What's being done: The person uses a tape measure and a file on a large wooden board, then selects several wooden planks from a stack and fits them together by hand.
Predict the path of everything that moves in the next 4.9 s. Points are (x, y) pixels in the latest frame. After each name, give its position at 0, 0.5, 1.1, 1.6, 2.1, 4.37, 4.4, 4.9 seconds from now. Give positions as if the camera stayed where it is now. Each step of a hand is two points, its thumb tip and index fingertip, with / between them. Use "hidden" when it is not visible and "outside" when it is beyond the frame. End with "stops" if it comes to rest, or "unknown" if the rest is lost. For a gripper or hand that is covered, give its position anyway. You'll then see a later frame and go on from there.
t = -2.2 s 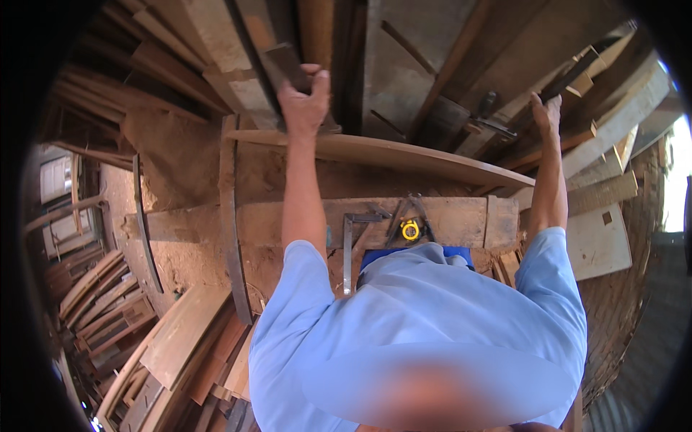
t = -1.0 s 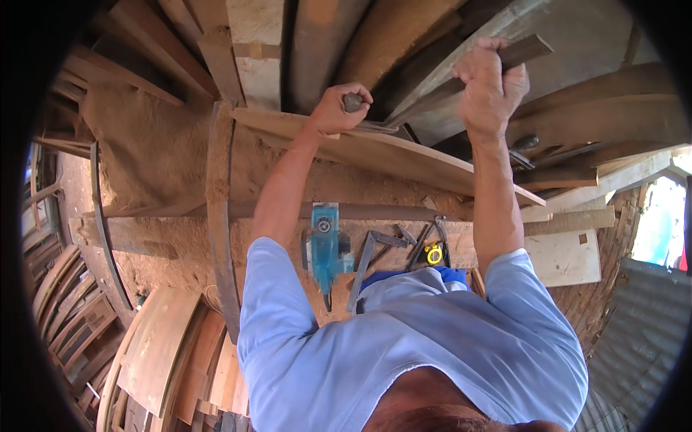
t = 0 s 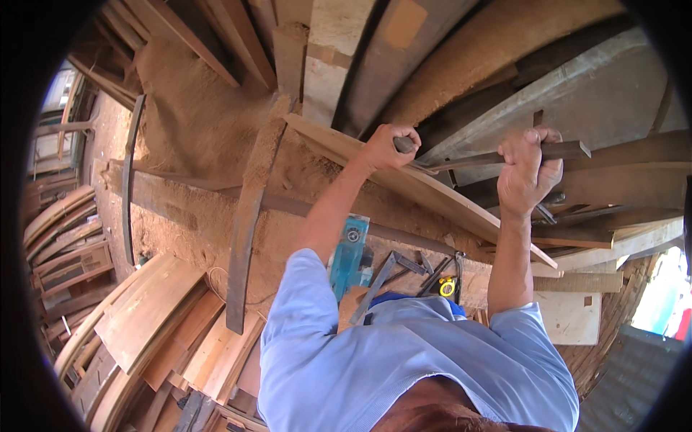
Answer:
dark steel bar clamp: (449, 164) (453, 176) (408, 170) (411, 165) (403, 155) (437, 196) (437, 194) (442, 197)
left hand: (414, 150)/(415, 144) (394, 168)/(411, 148) (388, 147)/(386, 142) (392, 177)/(407, 165) (382, 147)/(384, 136) (393, 174)/(395, 163) (390, 169)/(390, 159) (394, 181)/(401, 168)
right hand: (531, 131)/(527, 139) (506, 151)/(505, 158) (496, 158)/(497, 167) (493, 158)/(497, 166) (487, 169)/(489, 174) (478, 195)/(481, 202) (479, 197)/(482, 202) (491, 197)/(491, 201)

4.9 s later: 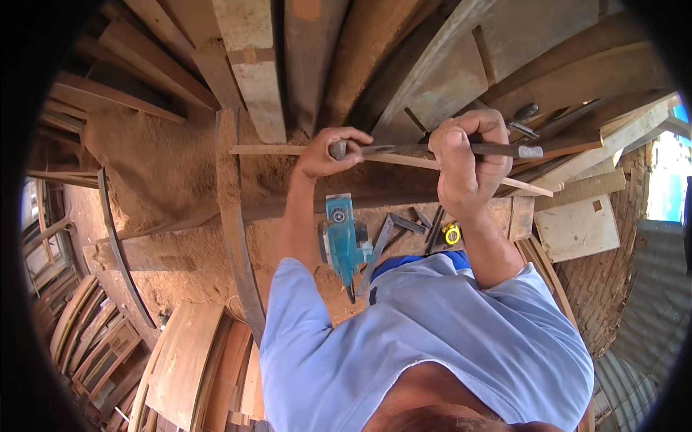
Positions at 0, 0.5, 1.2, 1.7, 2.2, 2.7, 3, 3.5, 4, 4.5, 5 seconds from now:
long curved wooden board: (398, 160) (398, 160) (396, 152) (403, 147) (403, 161) (403, 160) (399, 158) (398, 159) (429, 167) (444, 172) (474, 170)
dark steel bar clamp: (411, 148) (411, 144) (411, 130) (411, 100) (410, 104) (402, 92) (385, 78) stops
left hand: (358, 150)/(361, 134) (341, 157)/(341, 132) (328, 160)/(326, 135) (336, 144)/(325, 117) (332, 170)/(328, 156) (331, 172)/(327, 156) (332, 172)/(328, 156) (331, 172)/(327, 156) (361, 176)/(353, 158) (377, 174)/(363, 153) (376, 164)/(362, 174)
right hand: (449, 127)/(453, 131) (448, 119)/(452, 125) (449, 94)/(450, 94) (468, 28)/(458, 32) (460, 35)/(452, 38) (433, 37)/(439, 38) (428, 115)/(431, 111) (427, 184)/(432, 166) (489, 177)/(493, 171) (539, 193)/(542, 196) (536, 194)/(532, 195)

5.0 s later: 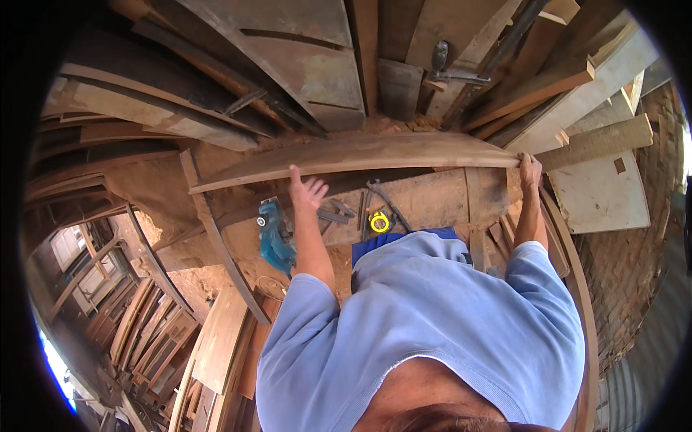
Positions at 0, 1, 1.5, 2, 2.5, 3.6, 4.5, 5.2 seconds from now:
long curved wooden board: (373, 151) (370, 157) (366, 159) (357, 150) (381, 155) (376, 138) (390, 146) (380, 151)
long whitish plank: (578, 99) (578, 99) (578, 99) (578, 99) (578, 99) (578, 99) (600, 91) (652, 135)
left hand: (292, 167)/(297, 172) (306, 165)/(313, 163) (303, 162)/(314, 164) (288, 158)/(268, 165) (355, 173)/(350, 160) (355, 144)/(345, 132) (373, 163)/(367, 148) (374, 168)/(366, 154)
right hand: (521, 151)/(519, 152) (548, 151)/(535, 157) (563, 151)/(550, 154) (555, 131)/(551, 123) (540, 146)/(529, 153) (573, 109)/(584, 113) (567, 79)/(600, 86) (640, 134)/(629, 120)

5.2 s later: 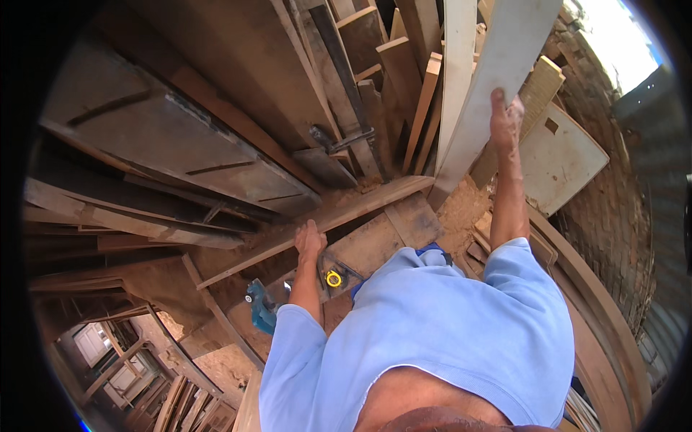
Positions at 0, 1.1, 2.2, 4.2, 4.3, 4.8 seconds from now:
long whitish plank: (495, 81) (366, 77) stops
second long whitish plank: (457, 70) (457, 70) (462, 43) (405, 63) (408, 63) (408, 24)
left hand: (321, 236)/(313, 226) (332, 236)/(316, 227) (335, 236)/(315, 225) (339, 234)/(321, 222) stops

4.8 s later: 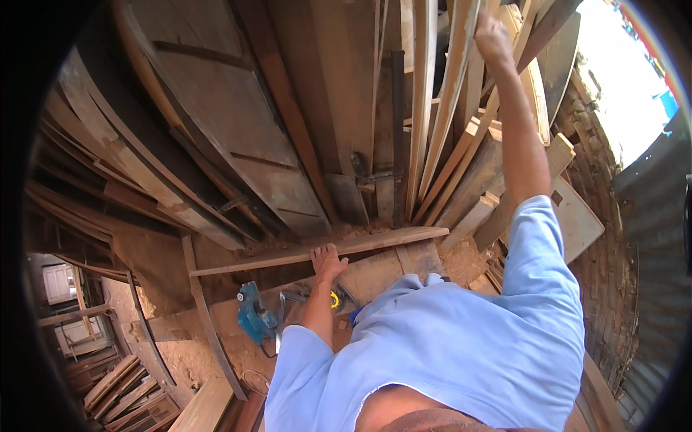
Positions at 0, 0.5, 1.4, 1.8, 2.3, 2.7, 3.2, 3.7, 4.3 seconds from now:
second long whitish plank: (452, 86) (440, 112) (425, 69) (428, 119) stops
left hand: (345, 259)/(330, 244) (345, 263)/(330, 249) (345, 262)/(329, 247) (345, 262)/(330, 247) (349, 261)/(335, 248) (305, 252)/(302, 266) (307, 253)/(311, 258) (308, 257)/(320, 262) (224, 181)/(215, 187)
right hand: (474, 16)/(475, 23) (470, 175)/(473, 179) (415, 89)/(442, 71) (444, 195)/(450, 202) (435, 228)/(438, 234) (438, 230)/(440, 236) (445, 223)/(442, 230) (441, 228)/(442, 232) (442, 228)/(447, 227)

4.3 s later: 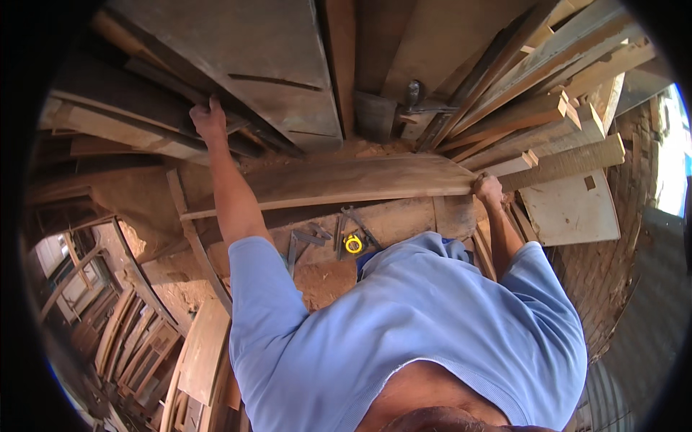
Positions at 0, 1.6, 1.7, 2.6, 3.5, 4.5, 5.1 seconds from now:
long curved wooden board: (341, 180) (344, 184) (356, 182) (444, 238) (362, 180) (347, 184) (353, 185)
dark steel bar clamp: (240, 121) (197, 236) (271, 310) (632, 248) (553, 173) (561, 165) (561, 165)
second dark steel bar clamp: (452, 106) (452, 106) (452, 106) (452, 106) (452, 106) (458, 129) (494, 137)
left hand: (218, 97)/(204, 106) (229, 170)/(239, 198) (248, 211)/(256, 226) (454, 209)/(458, 196) (380, 193)/(371, 172) (380, 192)/(380, 181) (372, 197)/(374, 193)
right hand: (480, 177)/(484, 176) (407, 194)/(411, 177) (401, 192)/(411, 168) (634, 230)/(623, 198) (542, 178)/(540, 179) (478, 93)/(468, 98) (542, 109)/(523, 115)

